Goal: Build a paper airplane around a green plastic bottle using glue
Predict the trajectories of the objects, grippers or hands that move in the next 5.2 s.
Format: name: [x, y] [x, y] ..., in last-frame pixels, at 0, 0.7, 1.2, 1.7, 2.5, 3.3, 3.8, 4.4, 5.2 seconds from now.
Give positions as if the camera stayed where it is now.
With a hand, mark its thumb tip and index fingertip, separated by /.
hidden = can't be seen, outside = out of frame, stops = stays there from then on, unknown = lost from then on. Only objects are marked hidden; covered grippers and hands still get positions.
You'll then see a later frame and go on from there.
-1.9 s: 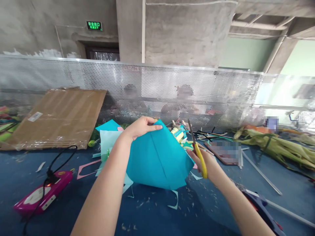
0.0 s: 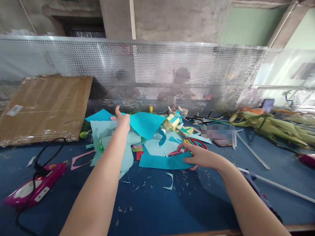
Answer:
large teal paper sheet: [146, 124] [133, 118] [119, 115] [117, 121] stops
teal paper strip: [165, 161] [164, 165] [163, 166] [164, 167] [172, 179] [176, 193] [176, 198] stops
left hand: [131, 115]/[122, 106] [119, 113]/[115, 112] [110, 110]/[110, 107] [118, 101]/[119, 98] [174, 179]/[175, 176] outside/[188, 186] [171, 179]/[167, 168] [169, 179]/[168, 167] [175, 185]/[169, 170]
right hand: [183, 162]/[178, 155] [183, 170]/[174, 170] [180, 171]/[174, 170] [177, 169]/[174, 171] [175, 176]/[178, 183] [167, 160]/[162, 151] [176, 140]/[177, 138] [178, 128]/[179, 124] [182, 119]/[179, 121]

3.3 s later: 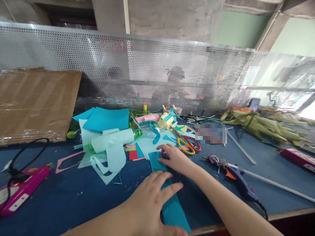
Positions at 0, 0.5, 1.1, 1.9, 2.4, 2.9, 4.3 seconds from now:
white pen: hidden hidden hidden [183, 119] [166, 147] [163, 149] [162, 149]
left hand: outside/[181, 185] [164, 178]/[161, 168] [163, 178]/[161, 166] [169, 184]/[163, 169] [178, 186]/[167, 174] [181, 189]/[168, 174] [180, 188]/[168, 174]
right hand: [161, 160]/[156, 150] [170, 138]/[171, 137] [172, 127]/[173, 123] [175, 118]/[172, 119] [156, 145]/[161, 147] [155, 146]/[163, 149] [154, 148]/[161, 150]

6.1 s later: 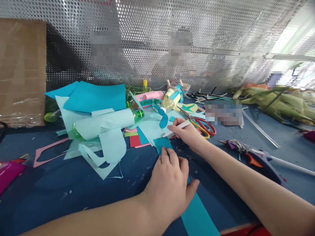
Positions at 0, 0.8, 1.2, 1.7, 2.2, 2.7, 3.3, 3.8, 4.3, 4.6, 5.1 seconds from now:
white pen: [178, 128] [180, 128] [178, 129] [178, 129] [180, 129] [180, 130] [180, 131] [172, 135] [178, 127] [181, 123] [186, 120]
left hand: [194, 179]/[178, 163] [194, 179]/[178, 162] [193, 178]/[177, 162] [194, 178]/[177, 162] [195, 180]/[177, 160] [194, 179]/[176, 160] [194, 179]/[176, 161] [194, 179]/[177, 161] [199, 182]/[181, 164] [218, 210]/[193, 181] [185, 193]/[192, 183]
right hand: [167, 127]/[176, 130] [169, 127]/[179, 130] [168, 129]/[177, 131] [169, 129]/[178, 131] [170, 130]/[180, 131] [171, 131]/[180, 131] [171, 132]/[181, 131] [160, 135]/[170, 136] [166, 124]/[175, 129] [170, 118]/[179, 125] [173, 116]/[182, 122]

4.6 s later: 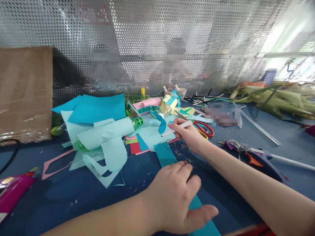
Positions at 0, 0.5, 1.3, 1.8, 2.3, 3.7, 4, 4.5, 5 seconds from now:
teal paper strip: [194, 201] [195, 203] [198, 163] [181, 174] [194, 177] [193, 184] stops
white pen: [178, 128] [183, 125] [194, 118] [190, 121] [183, 126] [173, 134] [172, 134] [172, 133] [175, 131]
left hand: [218, 212]/[194, 185] [186, 198]/[193, 187] [184, 156]/[178, 156] [170, 152]/[162, 142] [185, 165]/[176, 152] [187, 175]/[173, 154] stops
right hand: [167, 124]/[176, 130] [170, 122]/[179, 127] [179, 110]/[183, 117] [174, 116]/[179, 119] [170, 123]/[176, 126] [162, 135]/[171, 137] [162, 136]/[170, 137] [162, 133]/[168, 136] [164, 132]/[172, 134]

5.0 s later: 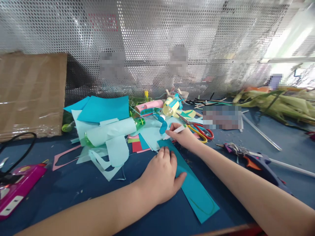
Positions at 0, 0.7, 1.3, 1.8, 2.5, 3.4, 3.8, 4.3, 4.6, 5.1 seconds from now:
teal paper strip: [189, 182] [189, 182] [189, 182] [189, 182] [189, 182] [189, 182] [189, 182] [189, 182] [186, 177] [186, 177]
white pen: [175, 132] [175, 132] [180, 130] [181, 130] [180, 130] [174, 137] [186, 123] [178, 128] [174, 132] [174, 132]
left hand: [184, 173]/[173, 153] [184, 172]/[174, 155] [184, 171]/[174, 155] [185, 171]/[175, 154] [184, 173]/[176, 155] [186, 174]/[174, 158] [185, 174]/[176, 158] [181, 162]/[171, 164] [165, 143]/[155, 136] [170, 155]/[162, 139]
right hand: [165, 132]/[172, 134] [166, 131]/[173, 134] [170, 131]/[178, 132] [171, 130]/[179, 132] [169, 131]/[178, 133] [162, 138]/[171, 139] [174, 118]/[179, 125] [182, 129]/[174, 124] [183, 128]/[172, 126] [191, 131]/[192, 129]

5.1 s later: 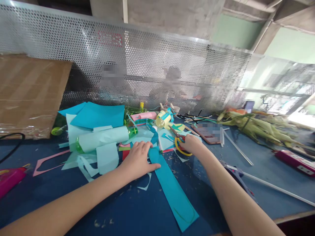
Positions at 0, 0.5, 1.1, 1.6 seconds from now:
scissors with red and yellow handles: [181, 144] [176, 142] [164, 139] [157, 144]
teal paper strip: [171, 187] [162, 164] [146, 162] [136, 160]
left hand: [159, 165]/[153, 150] [150, 143]/[150, 139] [145, 134]/[144, 134] [143, 130]/[141, 131]

